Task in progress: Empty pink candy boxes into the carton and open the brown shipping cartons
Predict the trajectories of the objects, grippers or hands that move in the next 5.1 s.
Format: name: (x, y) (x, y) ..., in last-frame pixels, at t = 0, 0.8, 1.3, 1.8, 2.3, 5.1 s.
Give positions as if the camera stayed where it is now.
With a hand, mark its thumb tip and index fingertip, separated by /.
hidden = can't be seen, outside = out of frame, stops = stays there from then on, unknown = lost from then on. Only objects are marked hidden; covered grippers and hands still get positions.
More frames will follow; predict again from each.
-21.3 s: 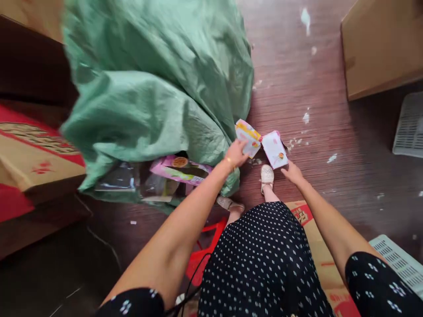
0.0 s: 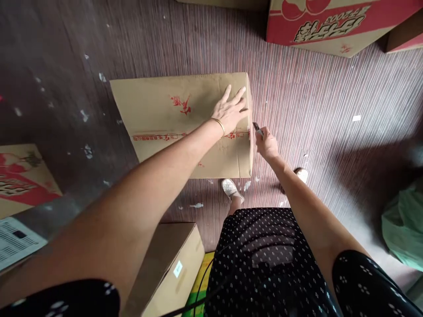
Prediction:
brown shipping carton with red-printed tape: (188, 126) (188, 126) (193, 126) (186, 124) (138, 135) (181, 118)
small utility knife: (258, 129) (253, 130) (259, 173) (183, 146) (105, 133) (188, 107)
left hand: (244, 116)/(254, 110) (252, 113)/(254, 119) (228, 121)/(235, 112) (139, 157)/(134, 152) (131, 159)/(133, 153) (148, 149)/(155, 156)
right hand: (257, 133)/(256, 136) (253, 136)/(252, 139) (262, 172)/(260, 178) (182, 151)/(192, 154) (97, 124)/(112, 128) (187, 114)/(191, 108)

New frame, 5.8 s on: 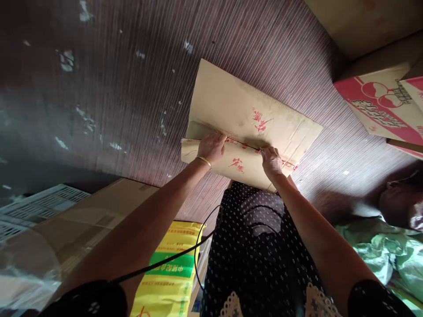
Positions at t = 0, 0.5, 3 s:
brown shipping carton with red-printed tape: (250, 128) (248, 130) (243, 148)
small utility knife: (262, 151) hidden (274, 174)
left hand: (221, 146)/(225, 142) (255, 155)/(254, 149) (253, 142)/(252, 141)
right hand: (261, 152)/(258, 151) (263, 149)/(261, 150) (269, 169)/(268, 170)

